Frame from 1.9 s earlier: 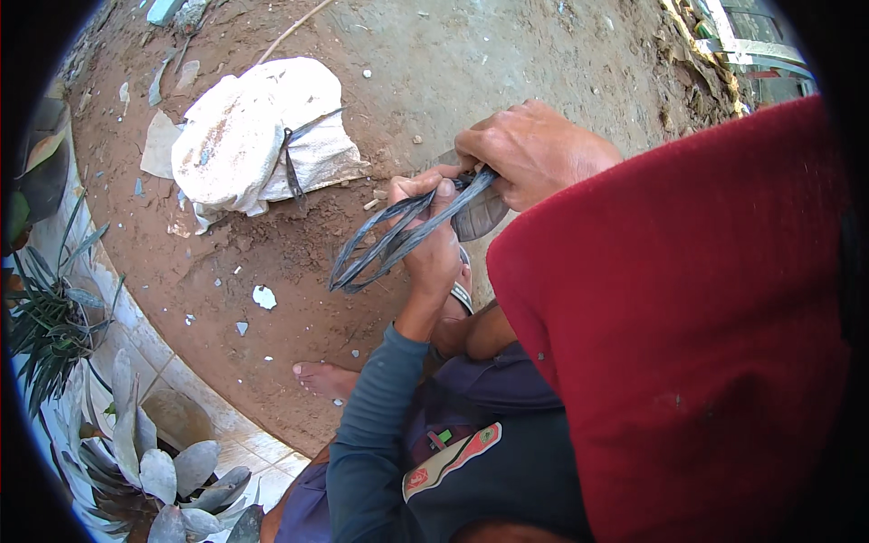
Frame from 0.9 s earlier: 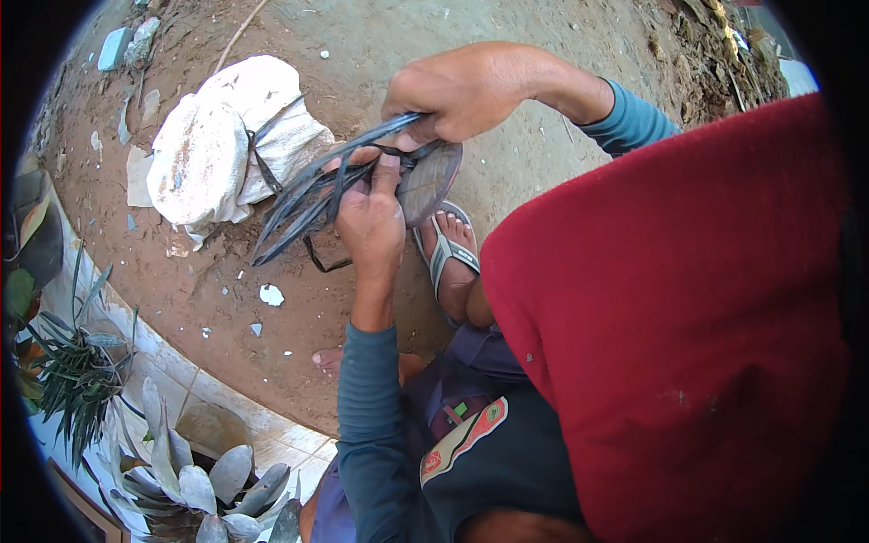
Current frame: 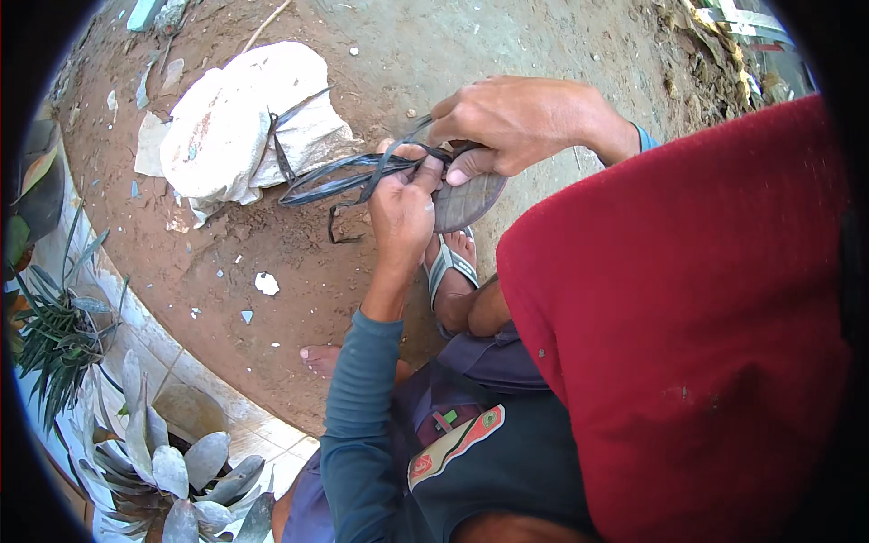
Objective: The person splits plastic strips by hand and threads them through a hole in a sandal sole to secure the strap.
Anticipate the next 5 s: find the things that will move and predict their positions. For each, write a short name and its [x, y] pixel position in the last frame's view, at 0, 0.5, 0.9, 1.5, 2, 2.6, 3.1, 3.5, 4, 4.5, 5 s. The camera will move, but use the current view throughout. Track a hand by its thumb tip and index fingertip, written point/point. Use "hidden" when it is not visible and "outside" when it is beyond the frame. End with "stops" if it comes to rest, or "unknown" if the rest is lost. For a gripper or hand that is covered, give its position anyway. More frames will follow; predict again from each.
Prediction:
worn grey-brown flip-flop sandal: [466, 194] [372, 153] [347, 168] [359, 214] [373, 209] [411, 213] [416, 217] [460, 228] [478, 240] [476, 227] [475, 237]
bunch of dark plastic strips: [360, 174] [285, 140] [261, 164] [273, 164] [288, 175] [328, 213] [335, 215] [379, 194] [423, 175] [423, 165] [400, 160]
left hand: [428, 152]/[425, 146] [342, 134]/[338, 122] [307, 152]/[308, 135] [320, 161]/[333, 165] [343, 163]/[351, 158] [379, 192]/[361, 182] [386, 188]/[371, 188] [430, 195]/[424, 186] [453, 200]/[448, 191] [447, 188]/[444, 182] [448, 183]/[442, 185]
right hand: [456, 176]/[461, 148] [397, 76]/[399, 72] [350, 157]/[365, 168] [355, 182]/[352, 197] [368, 179]/[376, 196] [411, 180]/[407, 204] [418, 181]/[436, 198] [406, 174]/[377, 155] [435, 115]/[462, 122] [469, 94]/[460, 47] [465, 205]/[451, 188]

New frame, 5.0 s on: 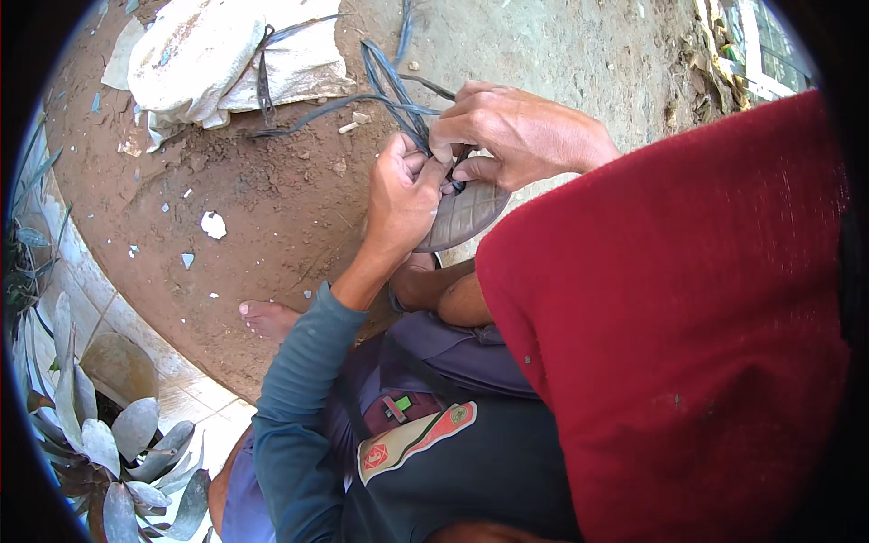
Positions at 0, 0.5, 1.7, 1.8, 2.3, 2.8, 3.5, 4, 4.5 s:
worn grey-brown flip-flop sandal: [466, 212] [460, 212] [425, 205] [423, 205] [420, 198] [420, 208] [452, 242] [438, 179] [358, 145]
bunch of dark plastic strips: [403, 109] [402, 121] [385, 109] [381, 110] [392, 107] [414, 95] [445, 163] [401, 109] [372, 177]
left hand: [448, 148]/[439, 148] [442, 154]/[431, 150] [416, 167]/[424, 162] [416, 161]/[427, 156] [414, 148]/[418, 154] [415, 156]/[420, 167] [466, 189]/[434, 218] [428, 128]/[412, 144] [395, 206]/[373, 216]
right hand: [465, 175]/[455, 153] [464, 175]/[465, 161] [439, 163]/[455, 148] [445, 164]/[461, 149] [451, 156]/[457, 139] [461, 160]/[460, 144] [428, 121]/[407, 118] [440, 131]/[434, 97] [406, 198]/[416, 200]

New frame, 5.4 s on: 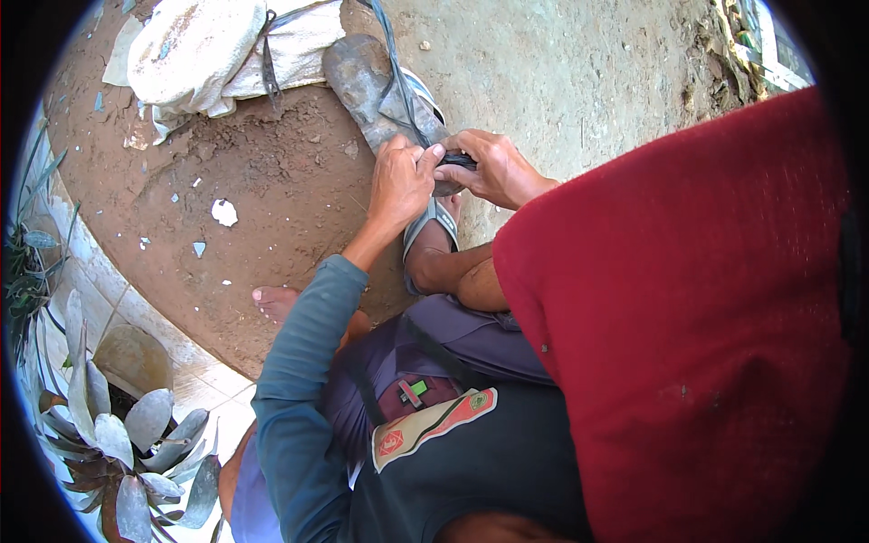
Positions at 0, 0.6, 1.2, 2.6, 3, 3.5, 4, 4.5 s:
bunch of dark plastic strips: [424, 138] [432, 134] [421, 141] [438, 145] [441, 149] stops
left hand: [440, 149]/[425, 169] [438, 175]/[434, 163] [435, 178]/[433, 162] [438, 175]/[427, 174] [433, 174]/[427, 173] [429, 166]/[421, 166] [437, 173]/[429, 171] [443, 170]/[437, 179]
right hand: [443, 173]/[443, 152] [441, 151]/[445, 151] [452, 178]/[444, 166] [446, 157]/[446, 155] [453, 150]/[453, 148] [447, 170]/[454, 155] [451, 170]/[461, 166] [451, 170]/[459, 164]

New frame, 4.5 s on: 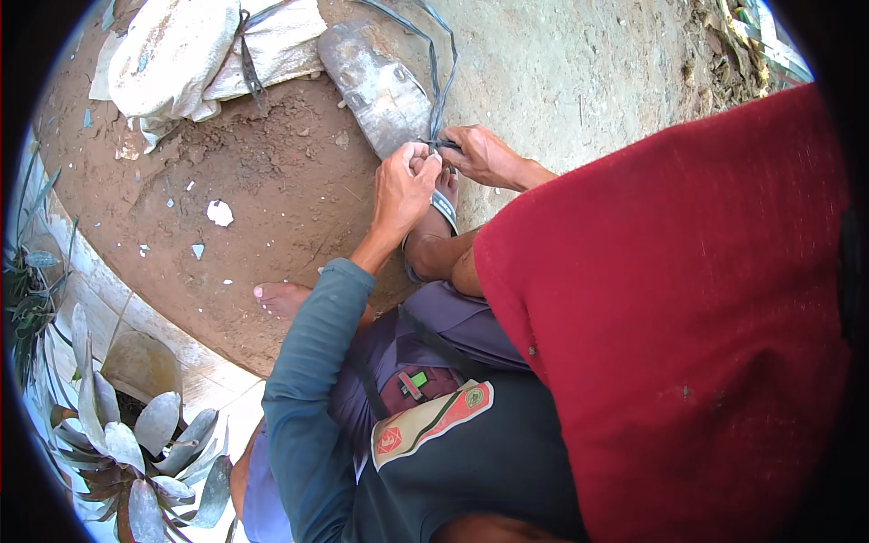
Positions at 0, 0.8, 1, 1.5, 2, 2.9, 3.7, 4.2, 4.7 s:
frayed dark plastic strip offcut: hidden [424, 72] [429, 92] [377, 204] [315, 219] stops
left hand: [435, 155]/[430, 164] [425, 148]/[411, 146] [421, 145]/[415, 144] [396, 170]/[387, 167] [438, 178]/[421, 158] [430, 159]/[420, 159] [424, 163]/[415, 167] [416, 175]/[412, 173] [418, 178]/[405, 185]
right hand: [444, 154]/[453, 147] [440, 152]/[450, 151] [438, 154]/[453, 151] [434, 155]/[448, 151] [440, 155]/[445, 154] [440, 155]/[442, 153] [439, 140]/[453, 136] [435, 124]/[462, 123] [432, 119]/[454, 118]

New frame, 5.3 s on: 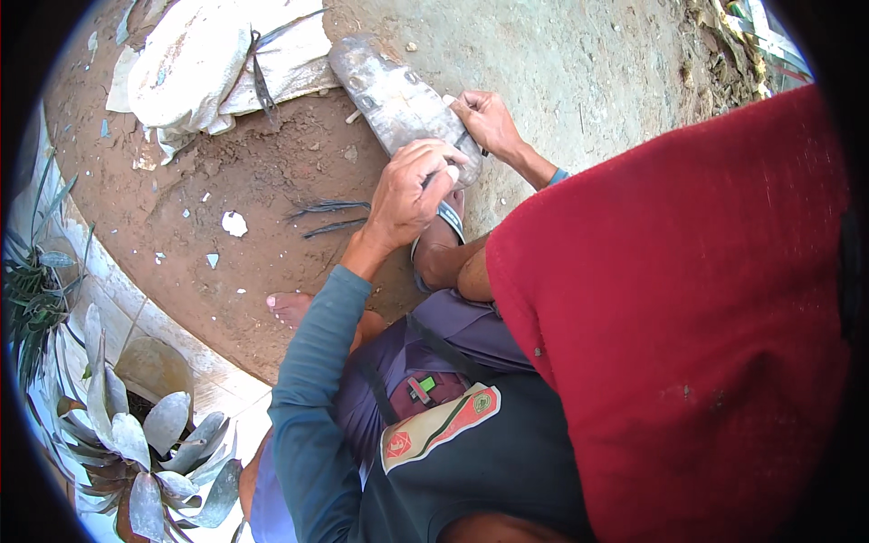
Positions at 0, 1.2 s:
worn grey-brown flip-flop sandal: [402, 106] [406, 79]
bunch of dark plastic strips: [462, 136] [454, 91]
left hand: [453, 172]/[446, 171] [437, 97]/[445, 136]
right hand: [442, 105]/[459, 122] [457, 38]/[471, 44]

